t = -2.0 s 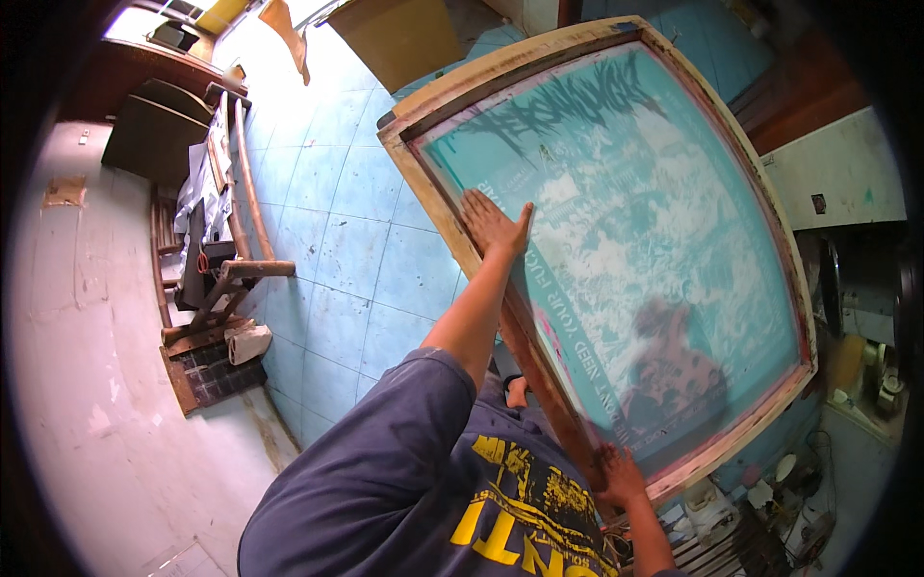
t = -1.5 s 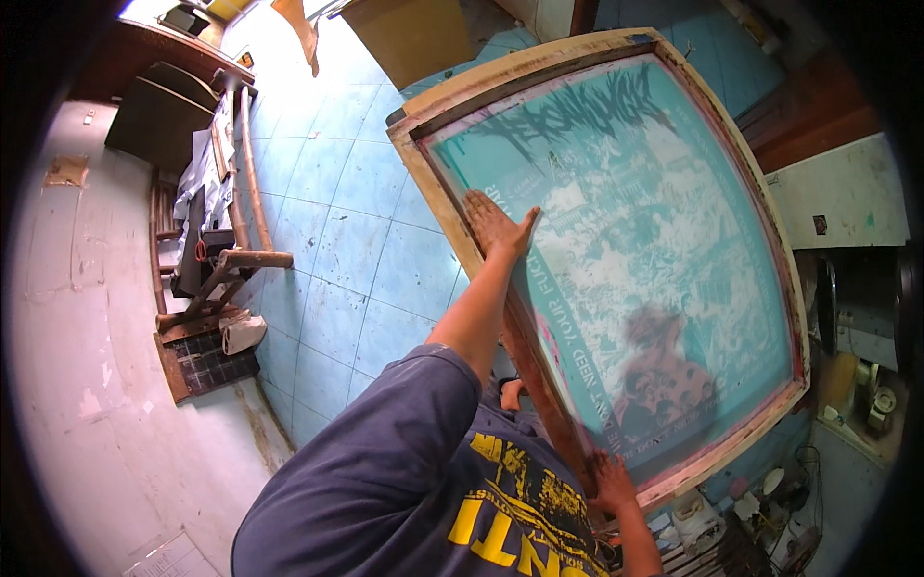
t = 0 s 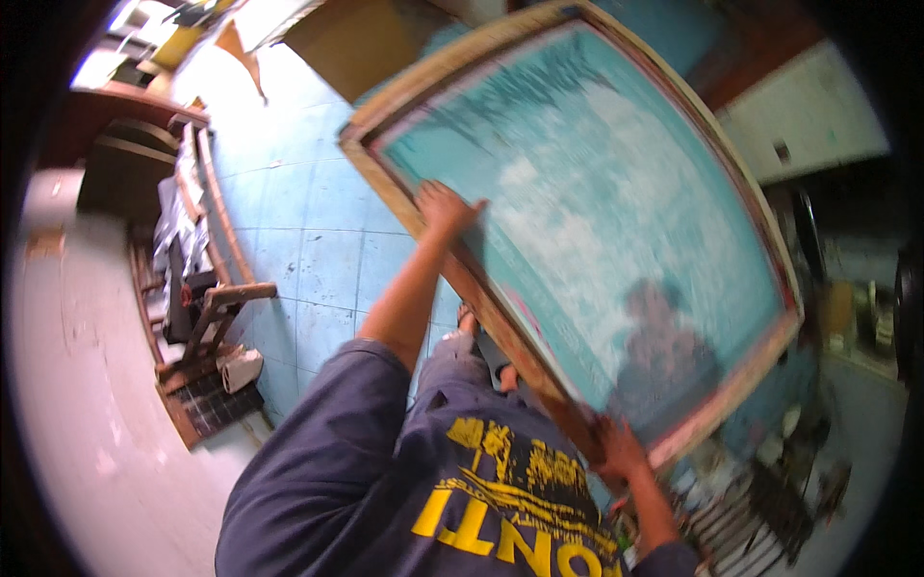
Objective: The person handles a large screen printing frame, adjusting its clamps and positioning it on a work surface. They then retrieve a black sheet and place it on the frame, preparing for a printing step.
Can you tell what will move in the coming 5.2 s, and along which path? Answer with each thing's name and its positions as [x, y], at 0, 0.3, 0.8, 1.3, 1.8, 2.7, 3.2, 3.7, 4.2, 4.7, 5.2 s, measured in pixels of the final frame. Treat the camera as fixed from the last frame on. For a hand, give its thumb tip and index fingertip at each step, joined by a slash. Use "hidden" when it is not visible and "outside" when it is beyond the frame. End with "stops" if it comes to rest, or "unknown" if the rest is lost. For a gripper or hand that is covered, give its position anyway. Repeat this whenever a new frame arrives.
wooden screen printing frame with teal mesh: [585, 231] [599, 252] [624, 279] [634, 267] [649, 284] [659, 281] [645, 260] [659, 274] [655, 269] [649, 275] [661, 285]
left hand: [485, 201]/[430, 177] [446, 234]/[419, 198] [462, 357]/[451, 340] [524, 429]/[533, 400] [577, 453]/[575, 447] [596, 458]/[577, 453] [592, 459]/[573, 453] [589, 470]/[572, 464] [585, 480]/[570, 472] [583, 482]/[567, 475] [586, 468]/[566, 463]
right hand: [590, 469]/[594, 423] [588, 476]/[614, 433] [644, 454]/[680, 453] [636, 453]/[641, 453] [666, 453]/[664, 446] [747, 376]/[743, 367] [751, 337]/[747, 333] [754, 347]/[752, 335] [722, 321]/[722, 305] [728, 322]/[726, 304] [756, 351]/[768, 328]

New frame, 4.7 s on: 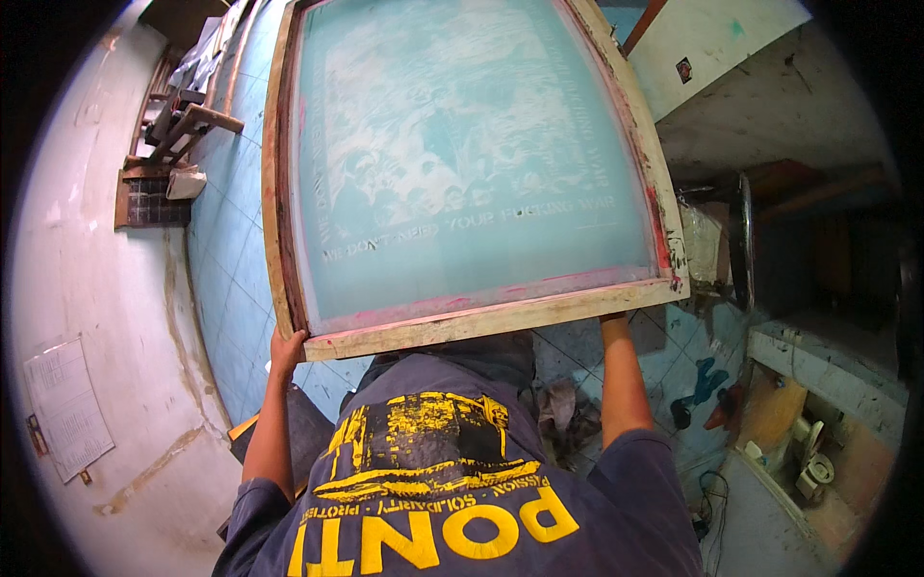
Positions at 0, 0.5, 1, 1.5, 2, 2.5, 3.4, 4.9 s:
wooden screen printing frame with teal mesh: [459, 151] [442, 143] [449, 144] [469, 133] [440, 123] [445, 116] [453, 128] [463, 118]
left hand: [301, 332]/[296, 319] [320, 329]/[311, 316] [327, 328]/[321, 315] [323, 322]/[302, 310] [321, 334]/[306, 334] [329, 329]/[317, 327] [328, 333]/[327, 329] [331, 327]/[305, 331]
right hand: [585, 292]/[592, 271] [598, 331]/[628, 312] [638, 324]/[667, 318] [678, 226]/[687, 221] [659, 200]/[660, 202] [665, 203]/[666, 206] [663, 224]/[669, 223] [639, 220]/[667, 202]

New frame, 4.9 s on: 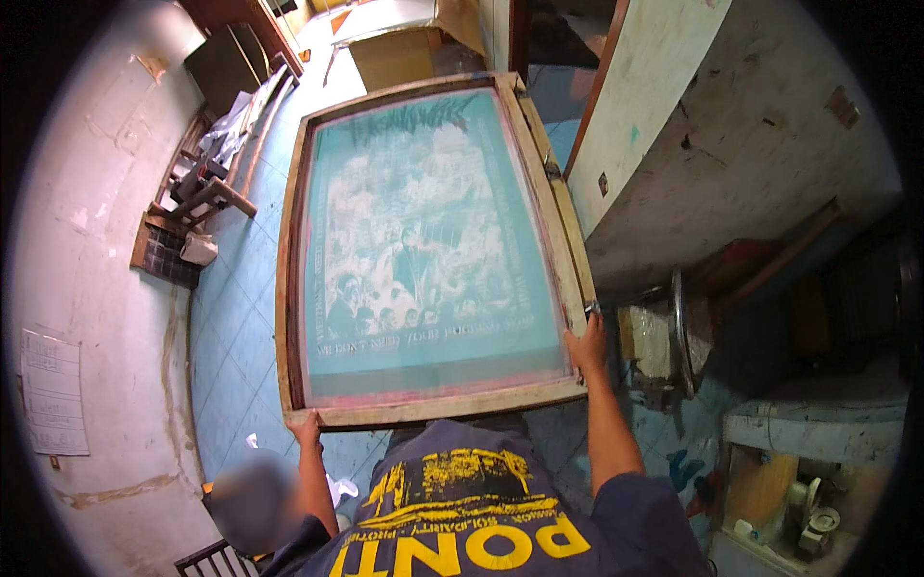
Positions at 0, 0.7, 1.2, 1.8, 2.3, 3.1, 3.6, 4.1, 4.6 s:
left hand: [309, 409]/[287, 409] [307, 419]/[279, 412] [326, 417]/[297, 404] [456, 419]/[463, 385] [489, 413]/[507, 392] [488, 417]/[504, 392] [554, 350]/[563, 307] [570, 335]/[580, 303] [573, 337]/[581, 303]
right hand: [566, 328]/[593, 309] [585, 314]/[588, 300] [588, 307]/[590, 299] [594, 312]/[592, 306] [587, 316]/[590, 312] [585, 319]/[597, 297] [584, 319]/[594, 300] [570, 339]/[579, 321] [597, 322]/[601, 310]

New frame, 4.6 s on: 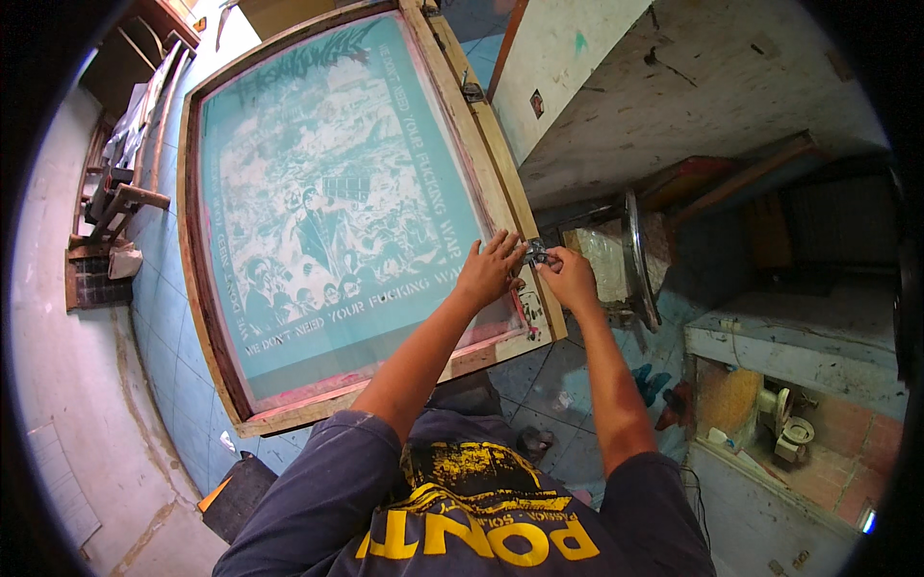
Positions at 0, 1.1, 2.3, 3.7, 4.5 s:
left hand: [519, 283]/[525, 244] [504, 282]/[511, 238] [244, 371]/[214, 357] [237, 393]/[227, 390] [239, 398]/[234, 397]
right hand: [545, 266]/[549, 250] [546, 240]/[526, 250] [498, 288]/[530, 256] [510, 286]/[533, 255] [540, 236]/[535, 243]

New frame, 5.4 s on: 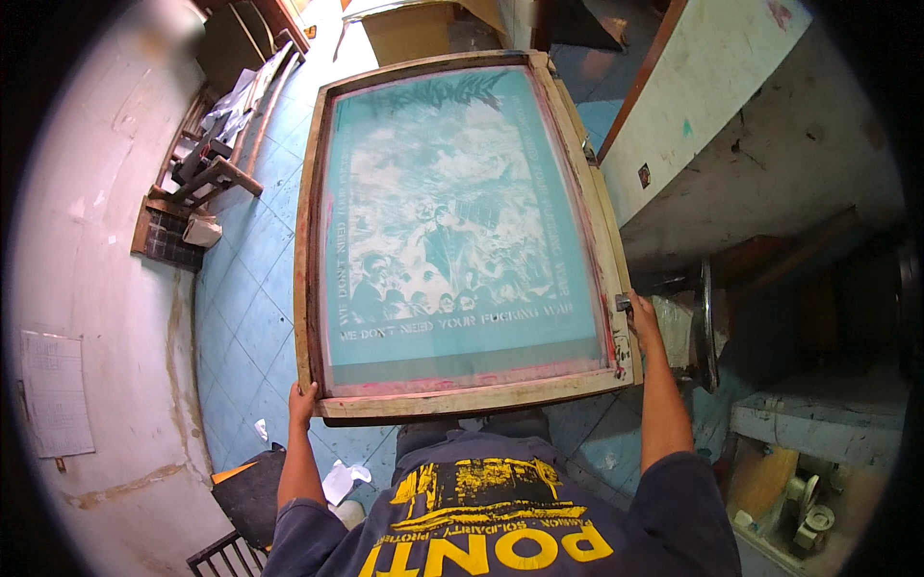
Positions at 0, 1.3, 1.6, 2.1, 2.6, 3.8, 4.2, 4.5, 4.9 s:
left hand: [316, 381]/[309, 379] [308, 396]/[306, 397] [309, 394]/[307, 396] [303, 410]/[298, 412] [335, 447]/[334, 449] [346, 474]/[344, 473] [323, 484]/[324, 482] [276, 477]/[278, 477] [221, 378]/[224, 372]
right hand: [631, 291]/[624, 299] [635, 284]/[645, 293] [619, 275]/[624, 293] [626, 286]/[640, 292] [634, 283]/[648, 291] [632, 291]/[648, 282] [498, 376]/[507, 356] [327, 452]/[329, 438] [279, 415]/[284, 405]

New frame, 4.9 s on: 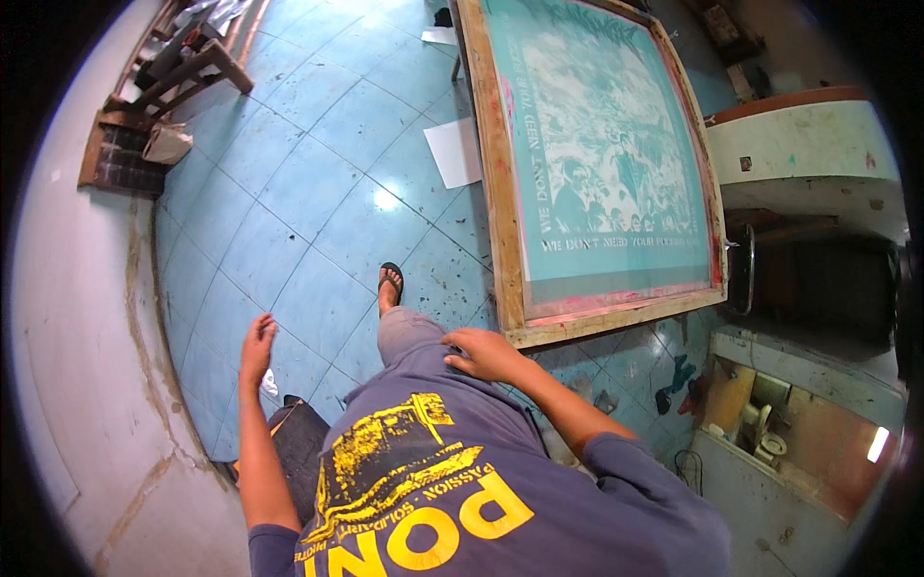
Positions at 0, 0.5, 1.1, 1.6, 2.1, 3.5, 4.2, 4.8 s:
wooden screen printing frame with teal mesh: [606, 156] [606, 156] [606, 156] [606, 156] [606, 156] [606, 156] [599, 104] [628, 75]
metal screw clamp: hidden hidden [674, 30] [674, 30] [674, 30] [661, 47] stops
left hand: [272, 327]/[269, 318] [247, 363]/[249, 367] [238, 40]/[238, 44] [306, 21]/[300, 25] outside [652, 49]/[655, 56] stops
right hand: [449, 360]/[446, 343] [384, 214]/[390, 199] [365, 65]/[378, 65] outside outside outside [640, 17]/[648, 28] [646, 21]/[651, 30]

